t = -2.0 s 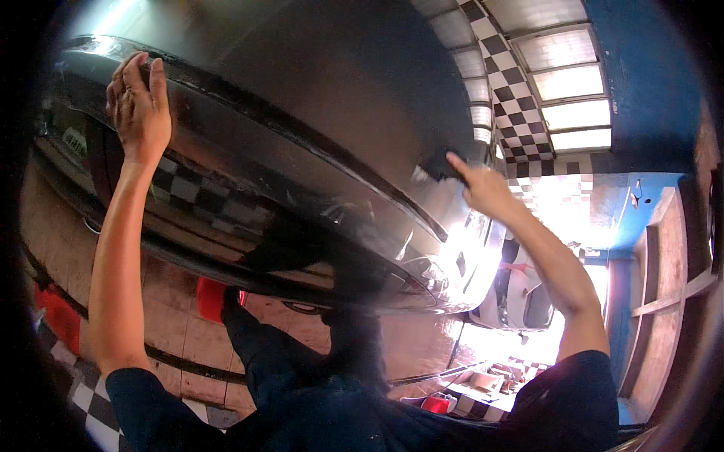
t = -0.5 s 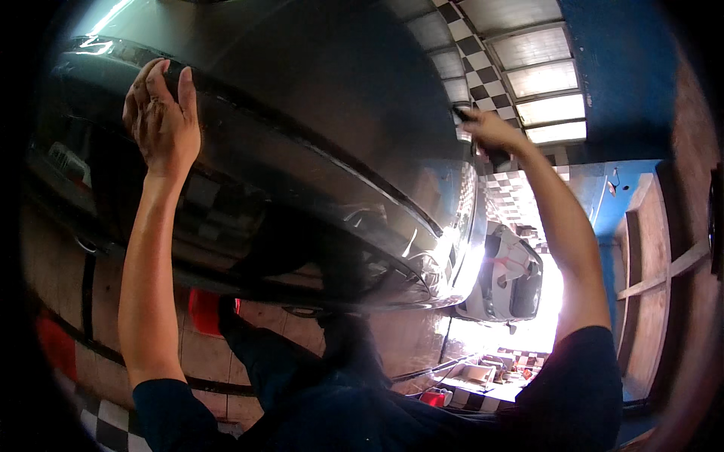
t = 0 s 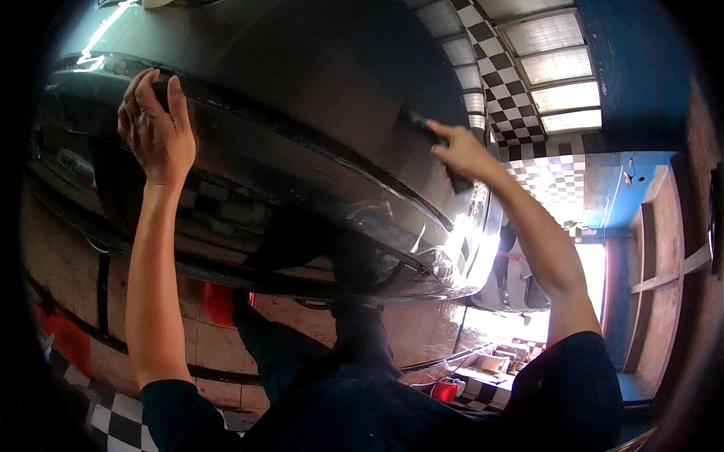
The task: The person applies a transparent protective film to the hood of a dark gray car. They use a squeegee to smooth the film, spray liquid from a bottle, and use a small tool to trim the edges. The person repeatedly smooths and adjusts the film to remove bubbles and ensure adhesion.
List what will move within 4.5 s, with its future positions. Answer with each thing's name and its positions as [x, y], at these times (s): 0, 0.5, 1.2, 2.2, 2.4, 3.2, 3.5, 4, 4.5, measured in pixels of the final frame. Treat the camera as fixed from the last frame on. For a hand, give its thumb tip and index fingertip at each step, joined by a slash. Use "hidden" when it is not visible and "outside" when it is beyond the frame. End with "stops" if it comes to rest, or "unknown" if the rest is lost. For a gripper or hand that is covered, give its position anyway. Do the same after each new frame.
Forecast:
black handled squeegee: [437, 142] [476, 176] [402, 162] [379, 41] [363, 66] [268, 34] [313, 159] [422, 312] [369, 339]
left hand: [175, 80]/[155, 67] [176, 76]/[159, 63] [187, 79]/[167, 67] [189, 80]/[170, 64] [196, 79]/[177, 64] [181, 87]/[165, 72] [175, 85]/[163, 70] [159, 85]/[152, 75] [129, 73]/[119, 64]
right hand: [437, 149]/[430, 120] [456, 172]/[443, 144] [404, 164]/[410, 161] [349, 39]/[360, 44] [362, 64]/[366, 65] [255, 25]/[274, 28] [285, 156]/[276, 143] [410, 309]/[391, 267] [379, 357]/[374, 327]

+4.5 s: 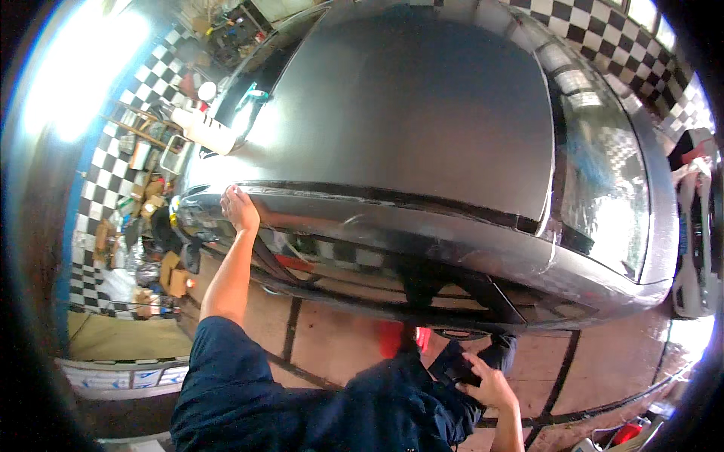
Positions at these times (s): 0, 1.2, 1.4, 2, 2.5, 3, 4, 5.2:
black handled squeegee: [456, 366] [449, 351] [450, 350] [459, 360] [450, 350] [462, 346] [499, 391] [433, 69]
left hand: [240, 188]/[234, 185] [370, 139]/[353, 115] [431, 185]/[437, 144] [306, 103]/[291, 99] [459, 139]/[434, 98] [451, 239]/[462, 212] [411, 199]/[405, 191] [262, 235]/[253, 233]
right hand: [459, 388]/[468, 355] [448, 356]/[449, 347] [448, 356]/[450, 347] [446, 354]/[449, 345] [445, 351]/[449, 342] [462, 355]/[465, 341] [493, 385]/[501, 359] [432, 72]/[432, 59]

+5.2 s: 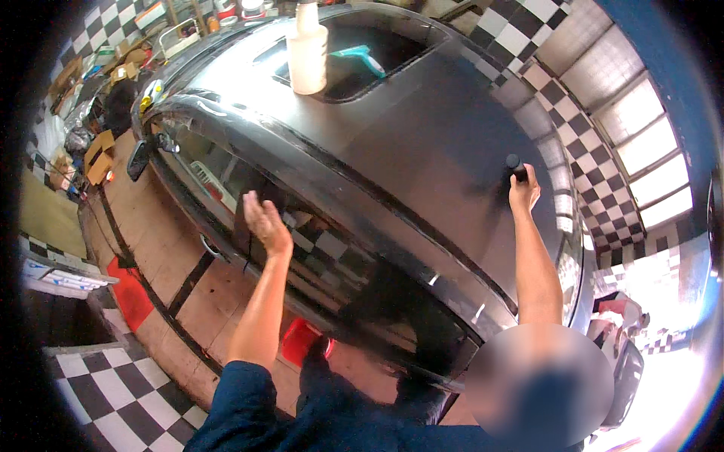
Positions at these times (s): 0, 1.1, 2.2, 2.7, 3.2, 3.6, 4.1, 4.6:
black handled squeegee: [516, 172] [311, 149] [370, 221] [487, 256] [527, 295] [541, 313] [526, 344] [507, 379]
right hand: [513, 172]/[521, 165] [313, 156]/[305, 141] [378, 222]/[369, 209] [491, 255]/[487, 252] [526, 299]/[527, 293] [535, 307]/[536, 306] [517, 342]/[522, 337] [508, 373]/[503, 369]

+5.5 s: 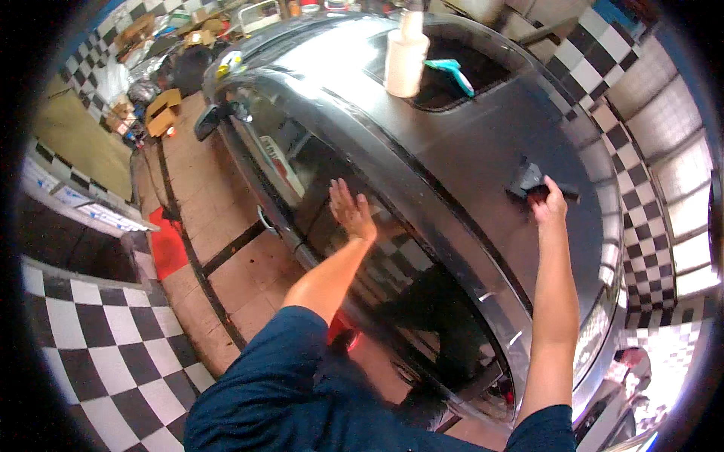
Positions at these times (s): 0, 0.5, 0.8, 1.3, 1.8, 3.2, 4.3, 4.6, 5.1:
red plastic stool: [343, 333] [343, 333] [343, 333] [343, 333] [343, 333] [297, 278] [259, 241] stops
left hand: [363, 195]/[341, 179] [373, 196]/[351, 181] [373, 195]/[350, 180] [371, 183]/[346, 162] [300, 340]/[304, 333] [204, 333]/[210, 338] [232, 221]/[236, 217] [244, 102]/[252, 105] [278, 99]/[280, 107]
right hand: [548, 177]/[546, 177] [561, 270]/[565, 267] [517, 313]/[536, 302] [533, 317]/[550, 305] unknown

